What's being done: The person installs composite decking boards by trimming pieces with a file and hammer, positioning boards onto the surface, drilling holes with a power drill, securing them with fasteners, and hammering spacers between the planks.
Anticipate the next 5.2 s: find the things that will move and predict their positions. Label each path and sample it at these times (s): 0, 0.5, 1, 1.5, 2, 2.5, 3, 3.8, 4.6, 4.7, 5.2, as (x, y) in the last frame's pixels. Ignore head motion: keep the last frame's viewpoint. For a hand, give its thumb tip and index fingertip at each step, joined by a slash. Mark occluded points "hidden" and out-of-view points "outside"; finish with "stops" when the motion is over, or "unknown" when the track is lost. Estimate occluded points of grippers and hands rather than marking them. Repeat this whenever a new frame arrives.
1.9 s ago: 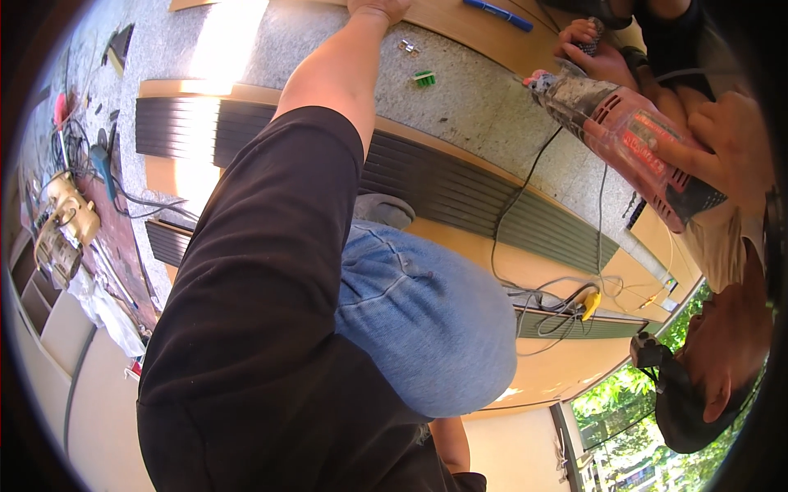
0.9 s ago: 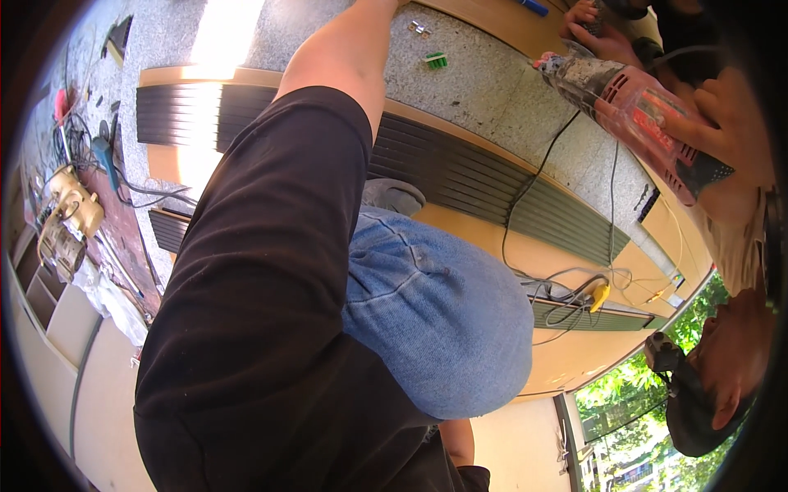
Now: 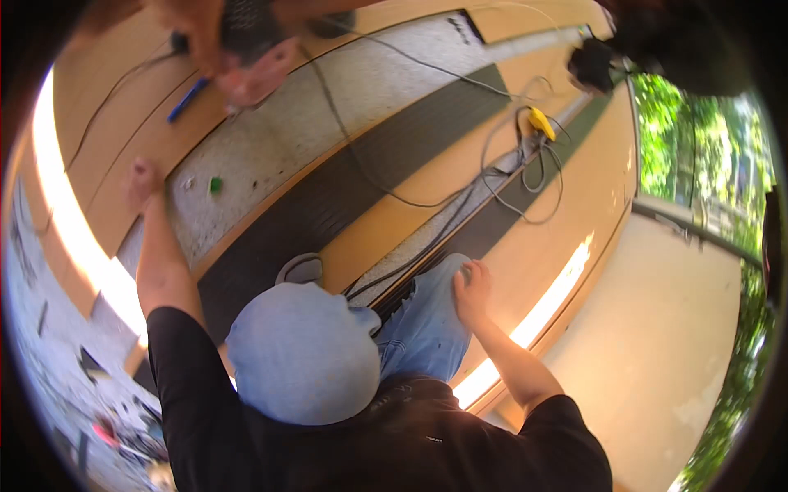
orange air blow gun: (588, 64) (588, 64) (588, 64) (588, 64) (588, 64) (588, 64) (588, 64) (588, 64) (579, 65) (568, 65) (637, 134)
left hand: (142, 159)/(141, 167) (145, 157)/(143, 163) (146, 155)/(145, 161) (140, 150)/(139, 157) (271, 164)/(268, 163) (504, 132)/(499, 112) (501, 146)/(496, 124) (551, 94)/(551, 87) (553, 83)/(551, 69) stops
right hand: (459, 275)/(467, 264) (457, 274)/(468, 265) (458, 273)/(470, 264) (484, 283)/(494, 277) (506, 295)/(515, 287) (496, 267)/(510, 262) (570, 198)/(575, 203) (559, 179)/(568, 183) (585, 72)/(587, 75) (578, 74)/(580, 77) (627, 157)/(624, 145)

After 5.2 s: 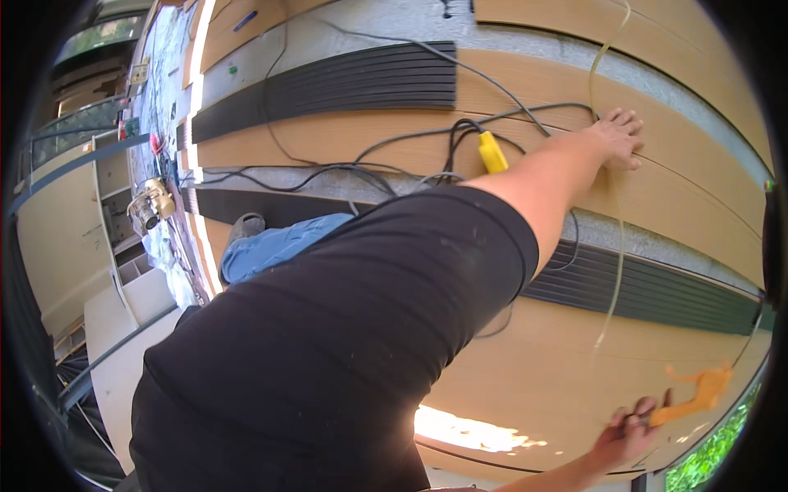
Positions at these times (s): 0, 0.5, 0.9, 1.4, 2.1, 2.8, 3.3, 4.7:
orange air blow gun: (699, 396) (475, 369) (334, 34) (283, 28) (277, 47) (301, 59) (331, 64) (331, 64)
pack of green wall plugs with screws: (233, 70) (233, 70) (233, 70) (233, 70) (243, 69) (246, 56) (238, 59) (267, 74)
left hand: (631, 159)/(638, 136) (209, 224)/(212, 215) (210, 234)/(214, 228) (221, 114)/(226, 110) (249, 67)/(247, 65) (241, 57)/(248, 52) (228, 63)/(238, 54) (265, 52)/(270, 48)
right hand: (634, 407)/(665, 387) (428, 360)/(464, 339) (304, 34)/(341, 45) (271, 31)/(288, 40) (264, 57)/(275, 72) (284, 69)/(302, 67) (227, 62)/(235, 53) (276, 38)/(280, 35)

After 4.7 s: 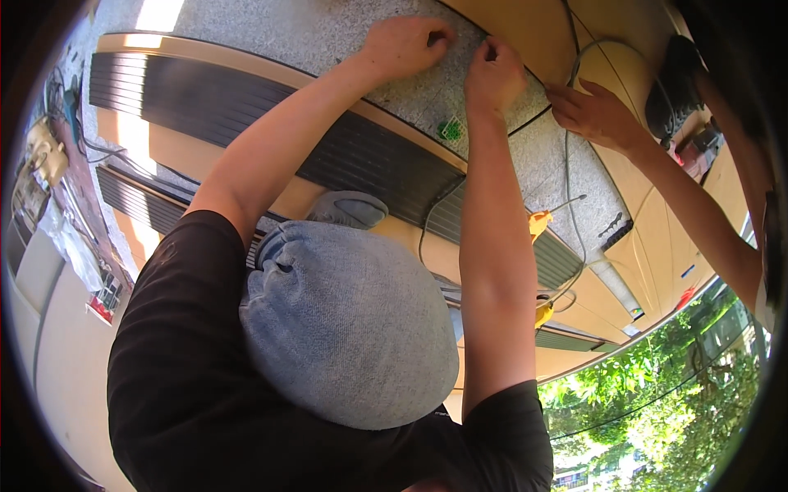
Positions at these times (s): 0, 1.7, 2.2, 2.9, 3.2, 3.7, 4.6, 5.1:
left hand: (444, 42)/(450, 35) (482, 16)/(470, 12) (483, 41)/(473, 33) (352, 28)/(343, 31) (155, 304)/(162, 296) (149, 302)/(151, 293) (95, 69)/(98, 66) (97, 78)/(97, 75)
right hand: (485, 43)/(490, 40) outside (560, 482)/(638, 464) (486, 354)/(504, 346) (452, 266)/(457, 266) (458, 268)/(460, 263) unknown

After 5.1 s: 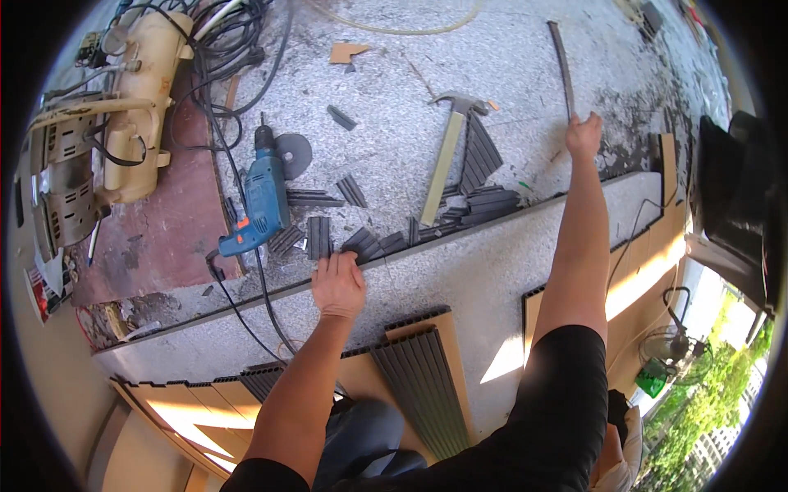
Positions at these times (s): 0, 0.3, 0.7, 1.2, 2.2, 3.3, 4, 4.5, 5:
long flat metal file: (564, 74) (565, 76) (479, 98) (430, 107) (469, 377) (471, 258) (430, 227) stops
claw hammer with wooden handle: (446, 154) (446, 154) (446, 154) (460, 129) (465, 396) (484, 455) (440, 477) (465, 490) (497, 459)
dark triangular decking offcut: (480, 155) (480, 155) (480, 155) (480, 155) (480, 155) (480, 155) (439, 121) (505, 447) (507, 435)
left hand: (354, 266)/(354, 257) (359, 266)/(357, 258) (354, 265)/(353, 258) (354, 254)/(354, 250) (360, 240)/(353, 237) (448, 275)/(440, 255) (430, 89)/(429, 107) (494, 441)/(492, 434) (500, 431)/(493, 425)
right hand: (575, 114)/(592, 112) (555, 114)/(566, 120) (465, 140)/(470, 150) (434, 157)/(441, 156) (426, 436)/(436, 427) (450, 480)/(468, 470) outside/(433, 489) outside/(455, 490) (479, 465)/(477, 459)

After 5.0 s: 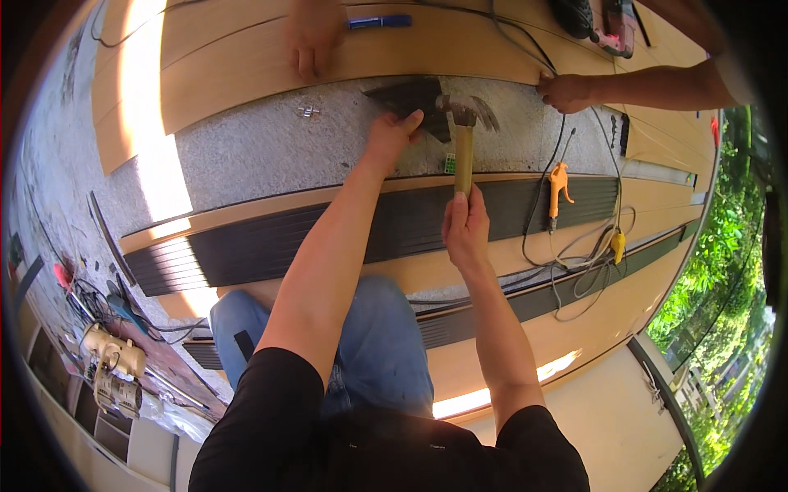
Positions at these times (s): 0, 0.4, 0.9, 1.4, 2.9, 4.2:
claw hammer with wooden handle: (464, 148) (454, 132) (459, 136) (466, 138) (456, 157) (443, 129)
dark triangular decking offcut: (416, 102) (404, 97) (403, 98) (407, 96) (396, 68) (390, 98)
left hand: (419, 110)/(413, 118) (429, 116)/(424, 125) (428, 116)/(424, 129) (426, 114)/(423, 127) (401, 97)/(394, 86) (382, 140)/(375, 127)
right hand: (459, 194)/(453, 186) (449, 175)/(457, 162) (451, 177)/(456, 169) (451, 177)/(453, 170) (432, 195)/(441, 185) (428, 167)/(435, 167)

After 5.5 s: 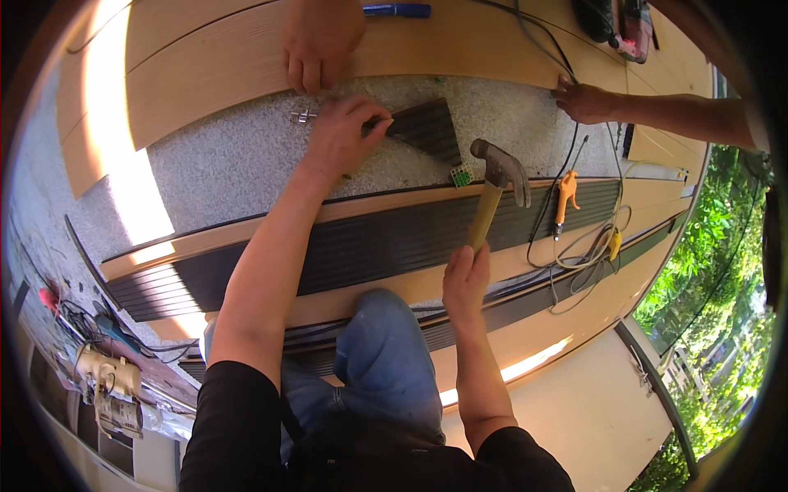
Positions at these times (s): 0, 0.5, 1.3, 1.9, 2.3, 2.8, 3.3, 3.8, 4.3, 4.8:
claw hammer with wooden handle: (490, 199) (474, 183) (470, 154) (474, 157) (479, 146) (469, 149) (472, 161) (472, 160) (509, 181) (470, 316)
dark triangular decking offcut: (427, 129) (433, 118) (434, 113) (438, 111) (438, 110) (433, 110) (433, 109) (436, 112) (445, 111) (355, 152)
left hand: (392, 133)/(383, 115) (415, 141)/(409, 98) (417, 137)/(423, 110) (419, 135)/(423, 111) (421, 135)/(425, 110) (418, 138)/(423, 118) (415, 134)/(419, 115) (417, 137)/(421, 118) (420, 135)/(425, 116) (327, 182)/(325, 161)
right hand: (466, 243)/(465, 234) (452, 229)/(453, 217) (447, 203)/(450, 199) (447, 200)/(452, 193) (454, 196)/(458, 191) (444, 196)/(445, 197) (445, 204)/(447, 199) (446, 202)/(448, 199) (448, 201)/(453, 194) (448, 345)/(456, 332)

